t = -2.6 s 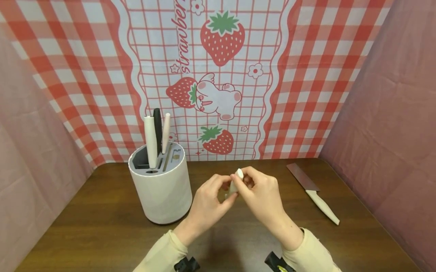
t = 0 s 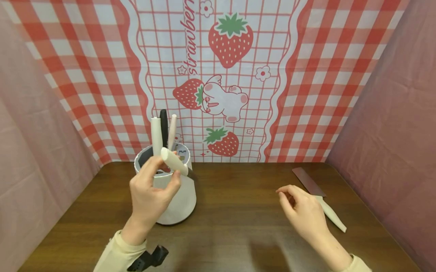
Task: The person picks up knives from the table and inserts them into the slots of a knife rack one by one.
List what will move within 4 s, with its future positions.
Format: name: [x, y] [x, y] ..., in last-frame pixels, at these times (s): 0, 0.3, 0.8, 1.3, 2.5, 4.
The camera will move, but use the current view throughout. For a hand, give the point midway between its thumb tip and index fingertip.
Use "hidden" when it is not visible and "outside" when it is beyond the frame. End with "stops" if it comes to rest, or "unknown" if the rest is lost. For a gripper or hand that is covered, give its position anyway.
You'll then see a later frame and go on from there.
small knife with cream handle: [180, 166] [164, 159] [151, 157] [149, 158] [160, 160] [162, 156]
left hand: [181, 163] [164, 157] [150, 155] [147, 156] [163, 158] [164, 157]
right hand: [282, 193] [287, 198] [298, 202] [304, 204] [320, 211] [333, 219]

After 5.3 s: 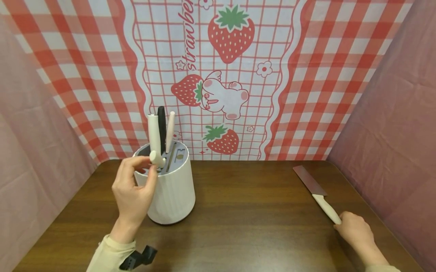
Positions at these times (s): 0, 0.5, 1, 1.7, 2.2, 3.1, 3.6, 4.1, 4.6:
cleaver with cream handle: hidden hidden [319, 194] [320, 190] [319, 188] [318, 181] [316, 177] [312, 173] [307, 174]
left hand: [154, 161] [153, 162] [150, 165] [150, 172] [156, 177] [175, 187] [192, 190] [202, 187] [204, 186]

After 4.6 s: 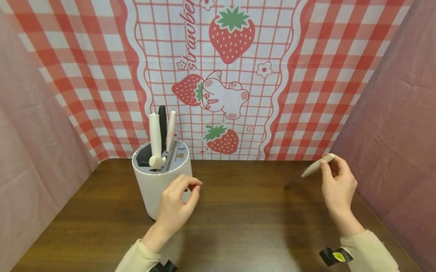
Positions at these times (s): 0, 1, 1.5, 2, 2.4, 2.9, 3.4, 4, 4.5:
cleaver with cream handle: [306, 173] [303, 183] [289, 188] [271, 195] [255, 204] [240, 205] [230, 207] [220, 205] [209, 199]
left hand: [204, 185] [209, 186] [216, 187] [225, 189] [238, 192] [243, 193] [238, 192] [228, 191] [215, 185]
right hand: [327, 157] [317, 151] [303, 154] [282, 160] [264, 166] [248, 172] [238, 174] [235, 173] [239, 171]

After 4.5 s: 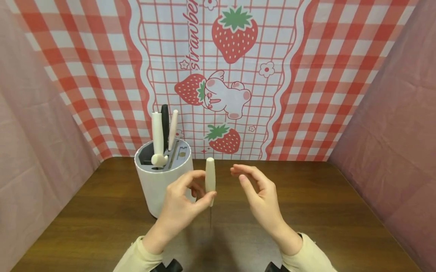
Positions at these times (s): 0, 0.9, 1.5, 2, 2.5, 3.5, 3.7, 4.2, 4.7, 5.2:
cleaver with cream handle: [211, 198] [184, 170] [173, 151] [164, 145] [155, 144] [161, 144] [164, 146] [167, 151] [168, 156] [169, 157]
left hand: [216, 184] [185, 164] [171, 146] [162, 136] [152, 134] [163, 135] [167, 136] [172, 137] [173, 141] [175, 143]
right hand: [240, 171] [231, 175] [216, 181] [204, 183] [196, 186] stops

